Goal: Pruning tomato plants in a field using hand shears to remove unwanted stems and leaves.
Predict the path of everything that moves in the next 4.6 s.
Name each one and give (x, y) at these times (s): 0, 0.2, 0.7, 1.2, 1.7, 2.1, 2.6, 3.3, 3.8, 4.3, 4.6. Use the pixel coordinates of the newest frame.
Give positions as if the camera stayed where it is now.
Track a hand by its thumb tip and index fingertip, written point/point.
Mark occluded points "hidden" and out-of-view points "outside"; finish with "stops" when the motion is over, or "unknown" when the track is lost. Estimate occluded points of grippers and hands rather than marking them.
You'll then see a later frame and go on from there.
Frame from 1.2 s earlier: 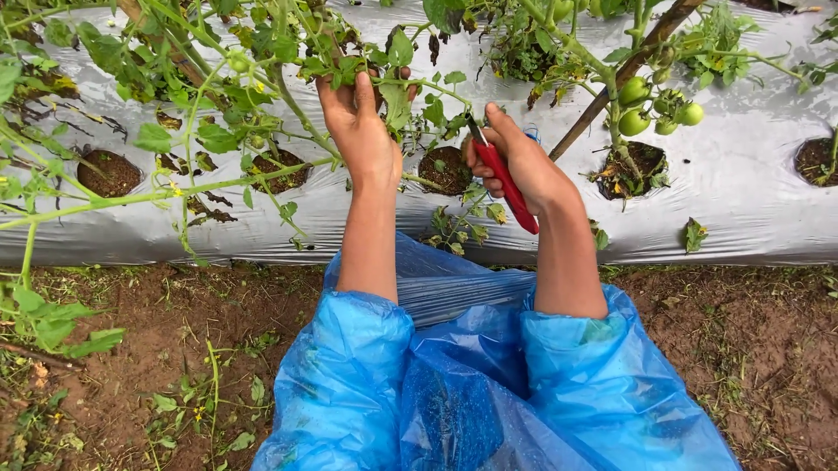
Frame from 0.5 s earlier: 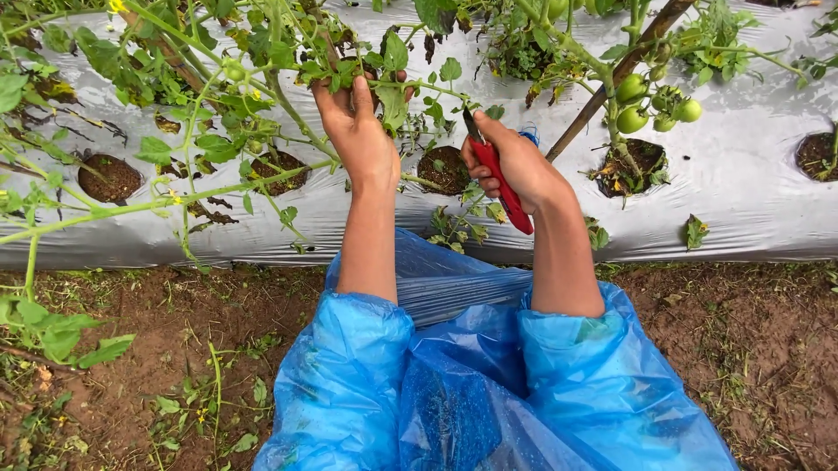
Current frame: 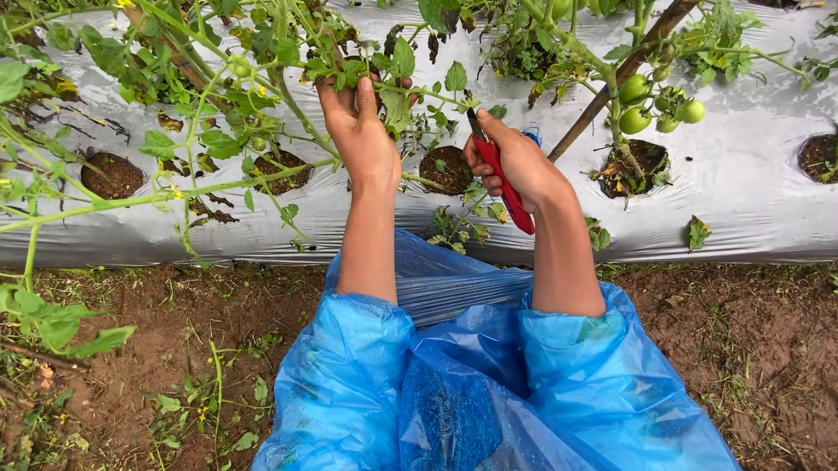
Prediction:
red-handled pruning shears: (496, 167) (496, 167) (494, 166) (505, 128) (508, 59) (506, 64) (504, 55) (497, 62) (504, 67) (497, 54) (491, 57)
leafy tomato branch: (395, 88) (398, 90) (396, 91) (375, 91) (386, 71) (363, 58) (354, 62) stops
left hand: (364, 82)/(336, 64) (368, 82)/(341, 65) (366, 82)/(339, 65) (363, 83)/(334, 70) (465, 62)/(434, 63) (465, 53)/(444, 76) (450, 71)/(450, 64) (444, 75)/(454, 61) (448, 79)/(454, 63) (451, 78)/(450, 73) (435, 79)/(453, 40)
right hand: (480, 112)/(473, 160) (482, 104)/(475, 161) (474, 110)/(476, 159) (500, 60)/(476, 92) (499, 74)/(502, 44) (493, 65)/(491, 64) (497, 53)/(499, 31) (490, 63)/(494, 46) (494, 69)/(500, 48) (488, 56)/(492, 28) (486, 61)/(490, 40)

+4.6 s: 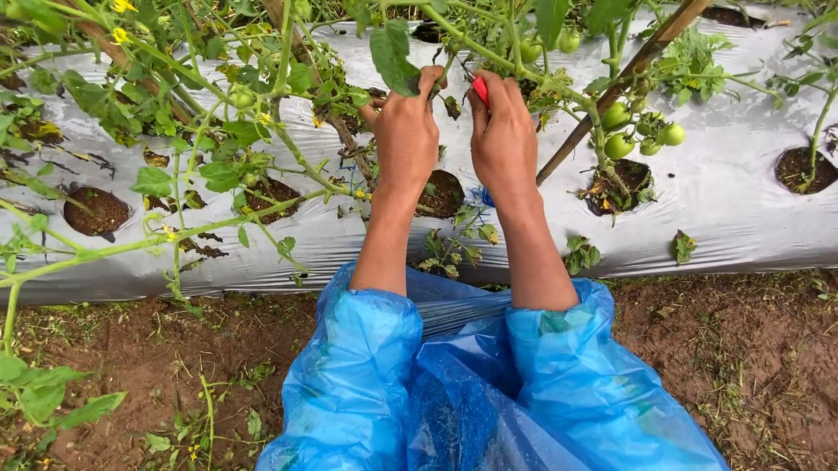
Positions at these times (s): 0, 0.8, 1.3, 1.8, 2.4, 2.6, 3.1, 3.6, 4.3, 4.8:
red-handled pruning shears: (479, 88) (472, 88) (495, 161) (513, 217) (458, 182) (492, 155) (501, 186) (514, 167) (456, 146) (446, 160)
bundle of blue twine: (486, 196) (486, 196) (486, 196) (486, 196) (486, 196) (486, 196) (486, 174) (421, 198) hidden hidden
leafy tomato branch: (340, 98) (338, 104) (382, 118) (378, 145) (388, 140) stops
left hand: (424, 108)/(440, 70) (425, 110)/(442, 79) (539, 129)/(543, 110) (485, 158)/(505, 111) (380, 183)/(370, 160) (376, 181)/(367, 165) (389, 183)/(379, 166) (411, 190)/(399, 179) (431, 185)/(409, 154) (414, 168)/(393, 129)
right hand: (474, 92)/(477, 71) (467, 90)/(471, 75) (490, 148)/(494, 161) (482, 204)/(477, 190) (427, 161)/(434, 164) (474, 158)/(480, 162) (495, 187)/(513, 188) (492, 149)/(495, 161) (448, 99)/(446, 115) (414, 140)/(417, 150)

